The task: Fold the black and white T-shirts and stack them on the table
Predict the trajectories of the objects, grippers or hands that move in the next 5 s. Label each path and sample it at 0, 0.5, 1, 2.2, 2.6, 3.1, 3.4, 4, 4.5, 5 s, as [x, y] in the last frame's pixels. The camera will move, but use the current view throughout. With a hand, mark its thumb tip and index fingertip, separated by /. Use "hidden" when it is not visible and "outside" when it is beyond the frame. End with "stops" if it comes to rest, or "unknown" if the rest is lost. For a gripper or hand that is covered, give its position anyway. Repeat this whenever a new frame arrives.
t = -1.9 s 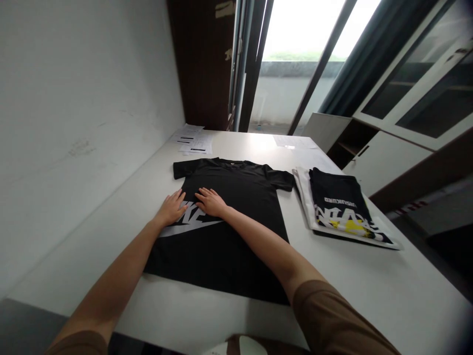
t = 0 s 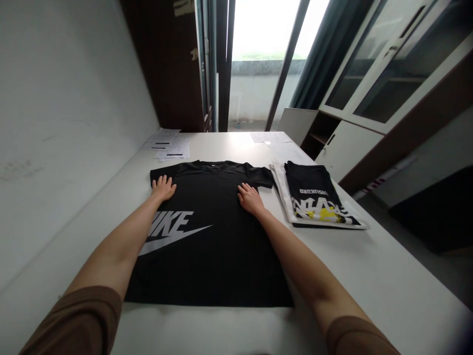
black Nike T-shirt: [210, 223] [210, 220] [209, 222] [195, 228] stops
left hand: [176, 184]/[172, 177] [189, 202]/[190, 191] [203, 237]/[207, 219] [152, 255]/[157, 233] [184, 247]/[190, 224] [262, 310]/[274, 287] [270, 297]/[273, 293] [264, 295]/[266, 295] [264, 302]/[269, 296] [268, 299]/[270, 295]
right hand: [238, 194]/[238, 186] [219, 199]/[220, 188] [220, 232]/[218, 214] [242, 256]/[241, 232] [257, 188]/[261, 180] [255, 177]/[258, 171] [255, 179]/[253, 176] [251, 178]/[250, 174] [253, 170]/[253, 164] [255, 174]/[251, 171]

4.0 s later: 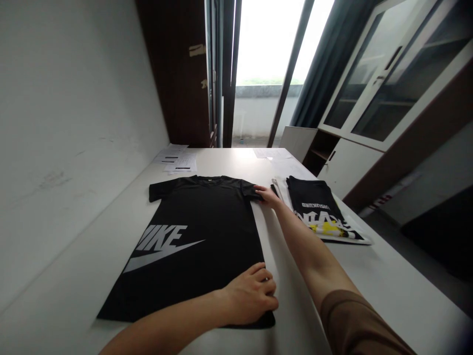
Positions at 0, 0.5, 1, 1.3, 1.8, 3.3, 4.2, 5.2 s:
black Nike T-shirt: [200, 240] [199, 241] [200, 240] [199, 240] [206, 243] [189, 243] [193, 242] [206, 240]
left hand: [270, 307]/[271, 308] [270, 314]/[274, 309] [274, 311]/[276, 308] [265, 303]/[266, 303] [277, 318]/[284, 319] [196, 305]/[196, 307] [227, 318]/[240, 286] [198, 248]/[204, 238]
right hand: [255, 192]/[254, 188] [257, 184]/[256, 179] [258, 188]/[255, 185] [264, 183]/[260, 178] [260, 182]/[259, 178] [196, 184]/[197, 180] [219, 192]/[224, 185] [207, 198]/[205, 196]

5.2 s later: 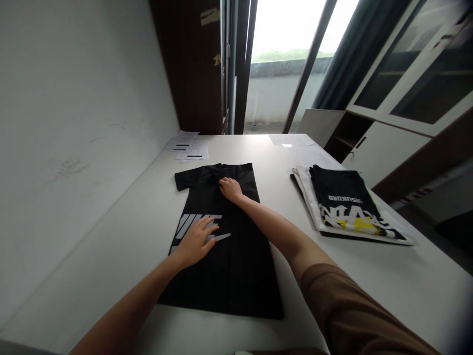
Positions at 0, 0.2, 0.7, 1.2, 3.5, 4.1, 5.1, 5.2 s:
black Nike T-shirt: [222, 231] [220, 230] [221, 231] [228, 232] [243, 232] [248, 232] stops
left hand: [215, 239]/[221, 229] [199, 232]/[202, 222] [191, 229]/[189, 215] [188, 234]/[188, 221] [229, 286]/[238, 288] [249, 293]/[260, 296] [265, 307]/[268, 279] [262, 300]/[267, 270]

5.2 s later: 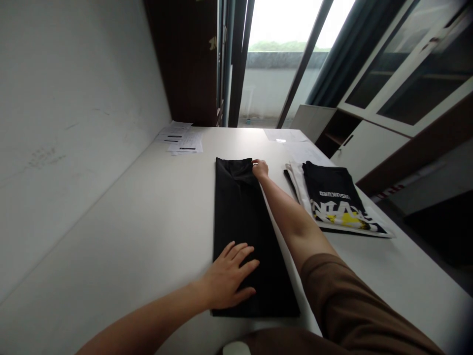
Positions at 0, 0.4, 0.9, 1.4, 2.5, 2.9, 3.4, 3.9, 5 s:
black Nike T-shirt: [245, 228] [245, 227] [245, 227] [239, 225] [235, 228] [234, 228] [234, 228] [235, 231] [244, 235]
left hand: [257, 295]/[261, 265] [256, 297]/[262, 263] [255, 294]/[261, 261] [238, 257]/[236, 231] [232, 176]/[227, 169] [222, 173]/[214, 167] [239, 176]/[235, 167] [235, 170]/[233, 167] [249, 312]/[268, 283]
right hand: [256, 165]/[252, 163] [250, 173]/[251, 168] [249, 172]/[248, 168] [246, 173]/[248, 167] [244, 203]/[240, 191] [243, 203]/[240, 191] [244, 203]/[242, 192] [245, 194]/[244, 181] [268, 212]/[260, 202]

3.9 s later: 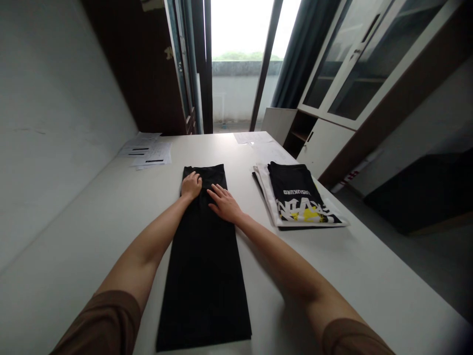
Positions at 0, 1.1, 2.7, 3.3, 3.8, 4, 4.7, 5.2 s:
black Nike T-shirt: [205, 244] [207, 250] [208, 314] [205, 255] [205, 254] stops
left hand: [202, 178]/[201, 175] [209, 342]/[227, 303] [155, 274]/[177, 270] [179, 211]/[181, 211] [169, 215]/[169, 205] [172, 217]/[168, 208] [175, 222]/[173, 210] [177, 222]/[176, 209]
right hand: [211, 203]/[208, 190] [233, 219]/[226, 210] [230, 262]/[223, 270] [214, 207]/[214, 211] [216, 204]/[220, 207] [216, 204]/[221, 207] [218, 207]/[223, 212] [219, 208]/[224, 213]

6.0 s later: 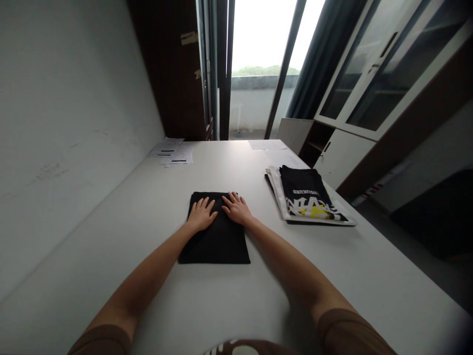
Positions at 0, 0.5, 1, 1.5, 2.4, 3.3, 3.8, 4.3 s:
black Nike T-shirt: [215, 228] [217, 225] [215, 223] [218, 217] [218, 214] [216, 214] [217, 212] [223, 213]
left hand: [217, 213]/[214, 201] [216, 198]/[212, 190] [219, 212]/[217, 200] [207, 209]/[205, 200] [214, 216]/[214, 206] [208, 218]/[209, 207] [204, 216]/[205, 205] [224, 230]/[221, 212]
right hand: [223, 207]/[223, 197] [226, 205]/[229, 194] [223, 207]/[222, 196] [226, 203]/[228, 192] [220, 208]/[222, 197] [214, 231]/[224, 210] [213, 237]/[221, 213] [231, 216]/[232, 204]

